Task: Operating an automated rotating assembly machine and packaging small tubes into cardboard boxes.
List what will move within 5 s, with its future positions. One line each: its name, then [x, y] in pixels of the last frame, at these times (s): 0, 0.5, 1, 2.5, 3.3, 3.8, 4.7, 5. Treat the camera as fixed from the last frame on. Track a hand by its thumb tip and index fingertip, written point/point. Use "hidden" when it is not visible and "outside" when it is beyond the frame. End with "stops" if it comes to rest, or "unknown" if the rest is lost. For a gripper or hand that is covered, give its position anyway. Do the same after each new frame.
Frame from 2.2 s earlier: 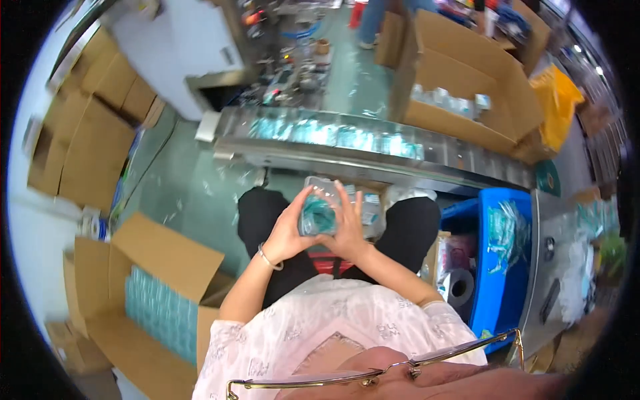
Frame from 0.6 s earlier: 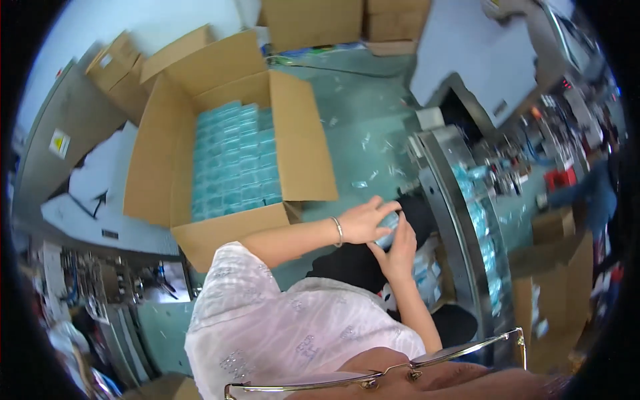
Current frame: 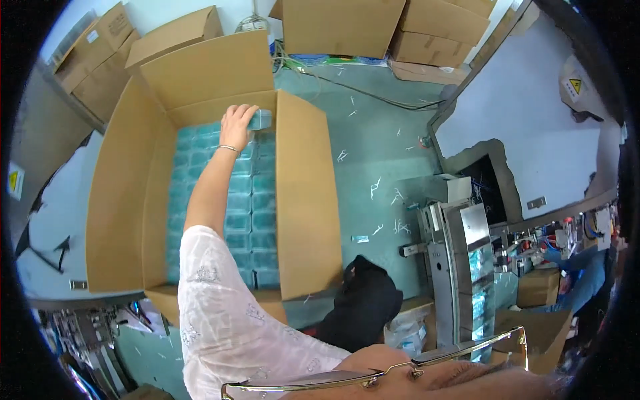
clear plastic case: hidden hidden hidden [434, 347] [414, 352] [432, 352] [445, 334] [425, 342]
bunch of teal wrapped tubes: [474, 364] [474, 364] [474, 364] [474, 364] [466, 346] [478, 355] [433, 342] hidden
left hand: [249, 131]/[253, 107] [257, 136]/[243, 116] [266, 132]/[270, 119] [417, 357]/[441, 336] [402, 365]/[424, 341] [415, 361]/[442, 340] [418, 350]/[450, 311] [404, 347]/[438, 326]
right hand: [435, 353]/[441, 348] [432, 350]/[435, 345] [429, 361]/[431, 359] [445, 357]/[451, 353] [477, 338]/[467, 337] [479, 353]/[482, 352] [421, 353]/[446, 335] [424, 345]/[467, 334]

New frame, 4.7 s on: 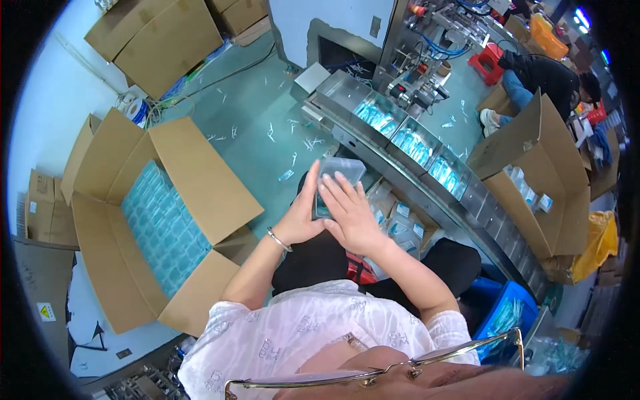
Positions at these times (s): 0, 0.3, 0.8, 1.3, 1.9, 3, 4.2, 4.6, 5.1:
clear plastic case: [337, 187] [323, 206] [303, 203] [150, 189] hidden hidden hidden hidden hidden
clear plastic case: hidden hidden hidden hidden [372, 224] [351, 223] [358, 221] [376, 189] [330, 178]
bunch of teal wrapped tubes: [448, 177] [448, 177] [448, 177] [448, 177] [448, 177] [428, 162] [440, 162] [377, 192] [325, 190]
left hand: [333, 219]/[317, 164] [314, 224]/[313, 183] [309, 212]/[305, 183] [159, 195]/[141, 190] [144, 185]/[138, 176] [353, 237]/[351, 202] [352, 234]/[360, 194] [367, 215]/[378, 176] [327, 211]/[327, 173]
right hand: [334, 219]/[329, 186] [336, 211]/[358, 170] [307, 228]/[320, 181] [410, 224]/[415, 206] [378, 244]/[378, 236] [424, 155]/[431, 167] [430, 155]/[435, 156] [359, 200]/[384, 179] [321, 218]/[318, 186]

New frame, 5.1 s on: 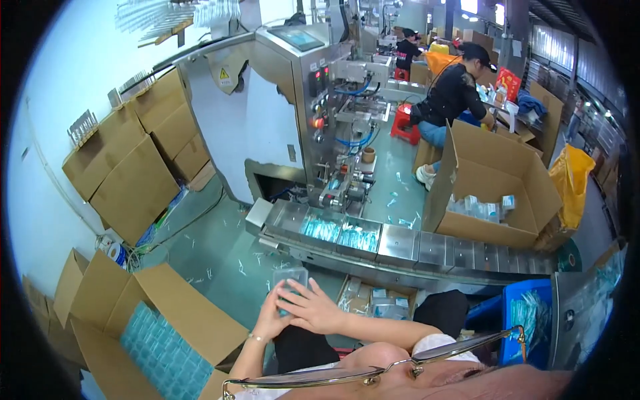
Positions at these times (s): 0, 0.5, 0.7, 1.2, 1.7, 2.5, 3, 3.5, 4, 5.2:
clear plastic case: [290, 290] [278, 312] [274, 323] [275, 318] [258, 323] hidden hidden hidden hidden hidden
clear plastic case: hidden hidden hidden hidden hidden hidden [393, 311] [396, 305] [312, 280] [306, 284]
left hand: [299, 316]/[287, 287] [279, 325]/[264, 307] [278, 344]/[271, 302] [278, 319]/[264, 302] [256, 317]/[247, 301] [158, 315]/[155, 310] [233, 269]/[230, 264] [332, 295]/[332, 280] [317, 289]/[305, 264] [308, 292]/[298, 268]
right hand: [293, 322]/[280, 298] [287, 311]/[291, 277] [284, 327]/[276, 286] [280, 331]/[269, 298] [268, 336]/[252, 301] [385, 324]/[385, 315] [381, 314]/[390, 311] [406, 302]/[401, 302] [371, 232]/[386, 232] [337, 228]/[354, 234]

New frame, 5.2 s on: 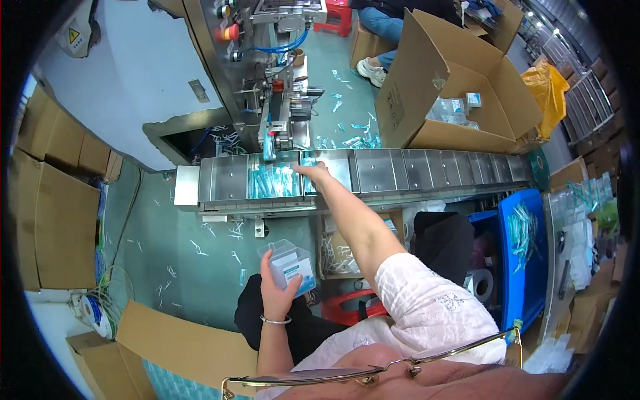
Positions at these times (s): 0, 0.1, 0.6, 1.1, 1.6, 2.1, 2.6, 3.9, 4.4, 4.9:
clear plastic case: [291, 268] [296, 267] [326, 262] [302, 301] [285, 328] [292, 339] [241, 352] hidden hidden hidden
bunch of teal wrapped tubes: [309, 168] [311, 166] [322, 270] [307, 301] [292, 332] hidden hidden hidden hidden hidden
left hand: [299, 278]/[272, 250] [302, 278]/[276, 248] [336, 286]/[312, 245] [319, 322]/[298, 302] [292, 337]/[259, 324] [303, 351]/[273, 328] [240, 362]/[209, 357] [214, 325]/[202, 310] [298, 282]/[295, 274] [355, 238]/[354, 229]
right hand: [292, 166]/[313, 163] [296, 171]/[317, 160] [316, 290]/[328, 244] [320, 343]/[291, 329] [306, 326]/[294, 290] [312, 343]/[281, 315] [298, 329]/[277, 316] [427, 246]/[423, 237] [411, 239]/[407, 236] [423, 239]/[419, 234]

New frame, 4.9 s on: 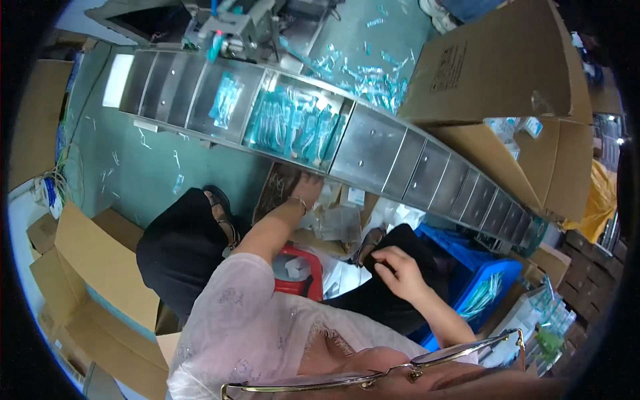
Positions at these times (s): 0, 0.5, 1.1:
clear plastic case: [322, 195] [294, 282] hidden
bunch of teal wrapped tubes: [296, 127] [303, 113] [288, 93]
left hand: [316, 190]/[321, 178] [283, 278]/[298, 277] [278, 305]/[281, 303]
right hand: [380, 266]/[379, 257] [299, 116]/[339, 104] [263, 88]/[296, 90]

